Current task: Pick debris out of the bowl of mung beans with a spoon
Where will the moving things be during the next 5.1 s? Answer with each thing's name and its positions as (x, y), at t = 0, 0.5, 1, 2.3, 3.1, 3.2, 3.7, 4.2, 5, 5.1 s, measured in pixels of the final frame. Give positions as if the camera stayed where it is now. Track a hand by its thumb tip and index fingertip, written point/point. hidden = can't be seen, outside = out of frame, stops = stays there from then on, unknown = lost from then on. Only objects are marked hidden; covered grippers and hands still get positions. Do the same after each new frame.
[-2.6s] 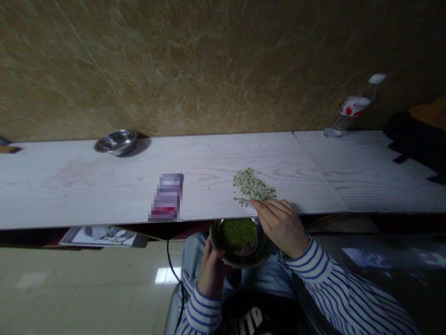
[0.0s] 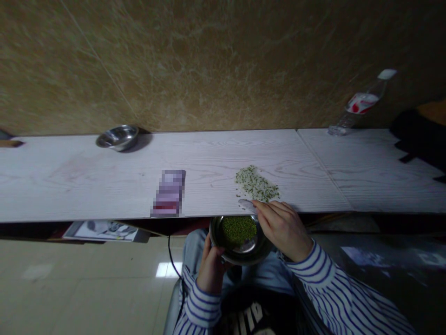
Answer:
clear plastic scraper: (248, 205) (259, 200) (254, 202) (248, 198) (247, 197) (248, 196) (241, 201) (238, 202) (241, 208) (242, 202)
left hand: (224, 245)/(217, 226) (224, 245)/(218, 227) (223, 246)/(216, 227) (221, 244)/(214, 226) (220, 243)/(214, 225) (220, 242)/(214, 225) (218, 241)/(211, 223) (218, 241)/(213, 224) (220, 237)/(215, 218) (221, 235)/(217, 217)
right hand: (260, 212)/(251, 203) (270, 206)/(262, 197) (265, 207)/(256, 199) (259, 203)/(252, 196) (257, 201)/(250, 193) (257, 199)/(250, 192) (254, 205)/(244, 200) (250, 208)/(239, 203) (256, 213)/(245, 209) (259, 206)/(248, 202)

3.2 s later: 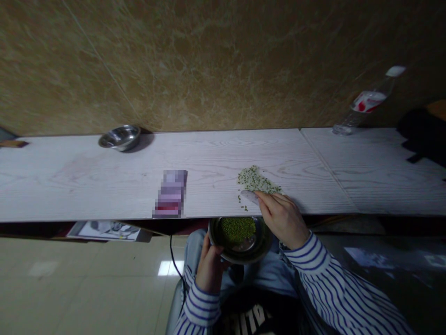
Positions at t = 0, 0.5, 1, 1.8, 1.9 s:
clear plastic scraper: (251, 197) (243, 202) (240, 204) (244, 210) (244, 204)
left hand: (222, 244)/(216, 226) (220, 243)/(213, 224) (220, 242)/(215, 225) (222, 238)/(217, 219) (223, 236)/(219, 217)
right hand: (260, 200)/(253, 193) (256, 206)/(246, 201) (253, 209)/(242, 204) (259, 215)/(248, 211) (262, 208)/(251, 204)

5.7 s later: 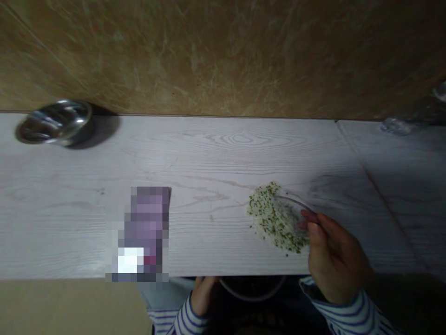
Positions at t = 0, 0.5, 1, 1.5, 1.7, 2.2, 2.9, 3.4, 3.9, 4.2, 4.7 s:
steel bowl of mung beans: (252, 286) (253, 281) (260, 293) (281, 300) (284, 299) (286, 297) (291, 294) (287, 294) (288, 297) stops
clear plastic scraper: (295, 208) (292, 210) (330, 235) (303, 263) (295, 249) (324, 220) (334, 232) (339, 249) (335, 261) (336, 271) (335, 279)
left hand: (216, 263)/(217, 248) (228, 284)/(222, 248) (233, 306)/(225, 265) (252, 307)/(246, 263) (253, 305)/(247, 265) (260, 305)/(247, 262) (262, 299)/(251, 259) (260, 301)/(247, 259) (261, 306)/(246, 262) (256, 309)/(242, 264) (260, 309)/(247, 265)
right hand: (306, 231)/(308, 219) (311, 225)/(309, 209) (355, 248)/(346, 225) (319, 255)/(303, 250) (308, 240)/(294, 237) (351, 228)/(334, 214) (357, 249)/(340, 230) (364, 270)/(349, 253) (357, 287)/(345, 271) (359, 295)/(343, 277) (364, 304)/(346, 288)

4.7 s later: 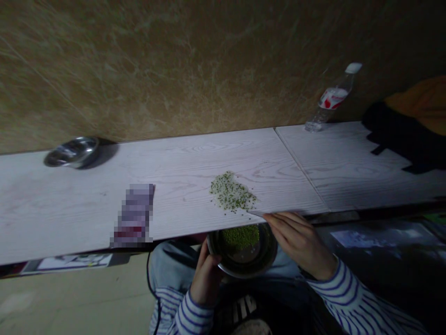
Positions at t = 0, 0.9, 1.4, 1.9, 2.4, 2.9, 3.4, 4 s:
steel bowl of mung beans: (242, 248) (222, 253) (213, 275) (195, 231) (179, 189) (179, 163) (184, 159) (186, 169)
clear plastic scraper: (258, 214) (250, 208) (245, 214) (247, 214) (248, 180) (249, 161) (258, 159) (264, 166)
left hand: (220, 254)/(216, 234) (198, 256)/(198, 235) (178, 272)/(184, 253) unknown
right hand: (275, 225)/(262, 216) (267, 215)/(254, 209) (260, 218)/(247, 213) (263, 217)/(251, 211) (261, 181)/(254, 177) (257, 161)/(254, 156) (265, 159)/(264, 156) (269, 165)/(271, 167)

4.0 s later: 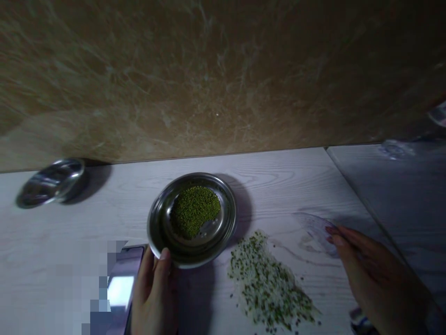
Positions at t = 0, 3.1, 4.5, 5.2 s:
steel bowl of mung beans: (193, 220) (203, 215) (199, 221) outside
left hand: (165, 252)/(162, 237) (178, 242)/(179, 230) (178, 235)/(180, 222) outside

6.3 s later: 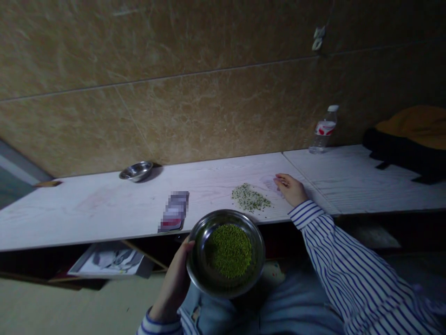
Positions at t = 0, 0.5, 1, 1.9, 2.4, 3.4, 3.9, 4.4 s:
steel bowl of mung beans: (226, 253) (235, 276) (244, 268) (258, 255) (255, 253) (254, 251) stops
clear plastic scraper: (272, 185) (262, 194) (266, 206) (274, 204) (272, 205) (264, 209) (260, 209) (257, 209)
left hand: (196, 239)/(202, 229) (205, 260)/(211, 244) unknown
right hand: (273, 179)/(273, 176) (270, 192)/(266, 187) (273, 201)/(268, 199) (284, 204)/(277, 200) (282, 206)/(275, 203) (273, 208)/(265, 205) (270, 208)/(262, 206) (267, 209)/(259, 206)

